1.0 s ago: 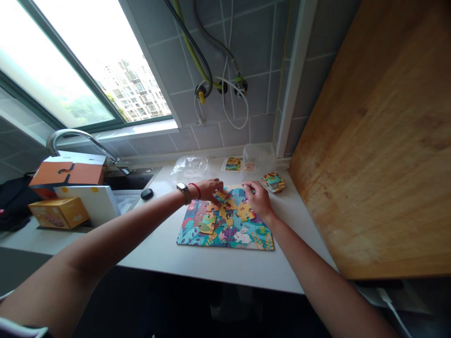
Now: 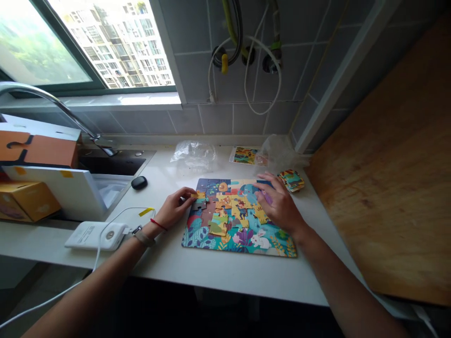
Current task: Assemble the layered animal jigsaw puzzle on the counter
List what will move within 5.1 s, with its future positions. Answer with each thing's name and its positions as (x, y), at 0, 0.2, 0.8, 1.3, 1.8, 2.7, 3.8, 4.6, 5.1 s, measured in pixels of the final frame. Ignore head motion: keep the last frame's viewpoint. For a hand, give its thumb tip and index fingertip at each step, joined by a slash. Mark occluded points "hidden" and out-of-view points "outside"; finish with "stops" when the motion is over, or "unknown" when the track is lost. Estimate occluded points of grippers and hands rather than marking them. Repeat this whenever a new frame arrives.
yellow and teal edge puzzle piece: (199, 195) (202, 191) (201, 183) (199, 185) (199, 187) (203, 193) stops
teal corner puzzle piece with orange leaves: hidden hidden hidden hidden (286, 178) (193, 216) stops
left hand: (195, 198)/(195, 196) (198, 191)/(198, 188) (197, 185)/(197, 185) (195, 186)/(196, 186) (195, 186)/(195, 182) (198, 194)/(201, 193) (195, 192)/(198, 191) (195, 192)/(198, 190) (198, 197)/(200, 192)
right hand: (258, 192)/(251, 185) (283, 176)/(283, 168) (292, 181)/(298, 174) (289, 182)/(297, 177) (287, 182)/(290, 174) (204, 215)/(199, 211) (201, 223)/(197, 214) (201, 221)/(198, 214) (207, 208)/(201, 205)

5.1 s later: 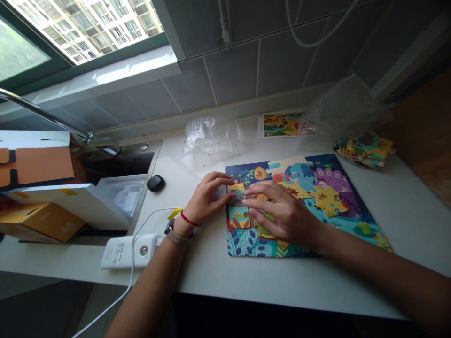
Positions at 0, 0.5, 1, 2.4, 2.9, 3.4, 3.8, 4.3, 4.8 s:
yellow and teal edge puzzle piece: (236, 190) (236, 190) (236, 192) (236, 200) (235, 199) stops
teal corner puzzle piece with orange leaves: (239, 218) (239, 218) (240, 222) (239, 231) stops
yellow and gray hippo puzzle piece: hidden hidden hidden hidden hidden hidden (362, 146) (339, 159) (243, 205)
left hand: (234, 193)/(235, 185) (237, 199)/(236, 187) (239, 215)/(240, 187) (239, 223)/(244, 191) (238, 221)/(243, 190) (241, 217)/(241, 189) (242, 216)/(242, 189) (242, 215)/(242, 189) (233, 190)/(237, 189)
right hand: (254, 209)/(244, 205) (270, 234)/(265, 217) (267, 234)/(257, 216) (258, 237)/(245, 218) (275, 216)/(261, 196) (366, 157)/(380, 136) (364, 160)/(366, 141) (351, 174)/(342, 153) (275, 202)/(243, 191)

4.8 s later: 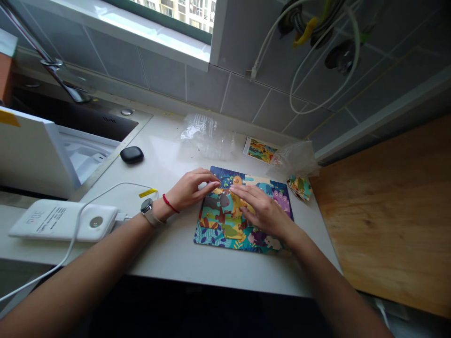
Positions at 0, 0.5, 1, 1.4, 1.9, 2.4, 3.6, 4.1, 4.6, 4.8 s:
yellow and gray hippo puzzle piece: (222, 201) (232, 189) (233, 200) (231, 201) (231, 200) (229, 200) (227, 199) stops
left hand: (220, 186)/(221, 186) (223, 190)/(218, 193) (222, 191)/(227, 185) (220, 205)/(225, 193) (224, 211)/(229, 191) (224, 208)/(226, 192) (219, 207)/(225, 190) stops
right hand: (247, 205)/(229, 189) (244, 197)/(239, 179) (240, 197)/(235, 190) (237, 197)/(235, 196) (236, 197)/(235, 186) (234, 197)/(232, 190) (243, 203)/(241, 190) stops

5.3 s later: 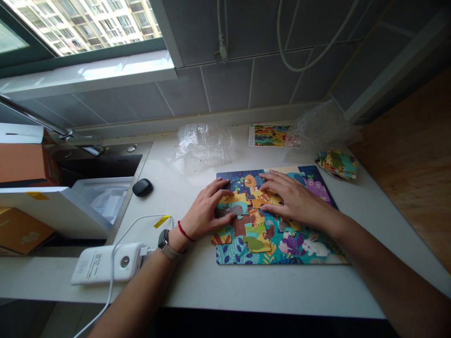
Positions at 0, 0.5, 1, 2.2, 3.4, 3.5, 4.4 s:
yellow and teal edge puzzle piece: (224, 207) (225, 208) (225, 209) (227, 215) stops
teal corner puzzle piece with orange leaves: (222, 236) (222, 239) (223, 243) (227, 253) stops
yellow and gray hippo puzzle piece: (240, 205) (240, 208) (241, 210) (245, 220) (243, 222) stops
green and yellow puzzle section: (258, 238) (258, 238) (258, 238) (258, 238) (261, 250) (262, 249) (304, 236)
left hand: (234, 215)/(233, 197) (234, 219)/(234, 199) (236, 222)/(233, 201) (239, 224)/(238, 209) (237, 221)/(237, 207) (237, 220)/(237, 207) (238, 226)/(238, 206)
right hand: (262, 205)/(260, 193) (262, 205)/(260, 192) (262, 205)/(260, 192) (261, 204)/(259, 192) (264, 262)/(253, 235) (267, 264)/(254, 238) (290, 252)/(281, 227)

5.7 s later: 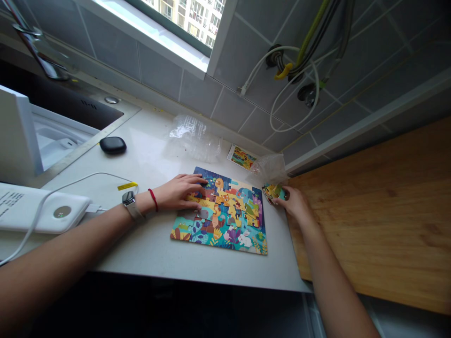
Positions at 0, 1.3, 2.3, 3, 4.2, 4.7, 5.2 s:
green and teal puzzle piece: (273, 192) (204, 200) (200, 234) (200, 231) (197, 233) (196, 235) (195, 237)
left hand: (200, 207)/(204, 197) (201, 202)/(205, 192) (202, 195)/(204, 195) (200, 202)/(205, 197) (194, 171)/(204, 186) (198, 178)/(201, 190) (203, 184)/(202, 197)
right hand: (273, 198)/(278, 187) (209, 206)/(209, 194) (210, 238)/(198, 232) (205, 238)/(197, 236) (200, 239)/(199, 231) (199, 242)/(198, 234) (197, 244)/(194, 232)

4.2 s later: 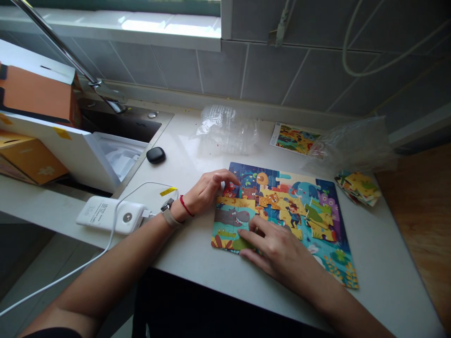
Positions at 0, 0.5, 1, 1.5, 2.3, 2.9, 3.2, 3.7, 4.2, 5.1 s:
yellow and lime puzzle piece: (359, 184) (359, 184) (359, 184) (359, 184) (359, 184) (359, 184) (359, 184) (359, 184) (361, 184) (370, 184)
left hand: (218, 175)/(239, 187) (226, 181)/(237, 192) (234, 189)/(240, 200) (239, 191)/(236, 206) (228, 178)/(224, 199) (271, 239)/(276, 206) (270, 233)/(278, 213) (214, 215)/(218, 195) (196, 218)/(193, 193) (198, 221)/(200, 200)
right hand: (244, 250)/(242, 240) (243, 253)/(241, 243) (241, 255)/(237, 240) (240, 259)/(234, 247) (231, 262)/(233, 242) (219, 261)/(226, 214) (220, 258)/(235, 210) (303, 204)/(311, 177) (361, 190)/(371, 177) (384, 197)/(376, 178)

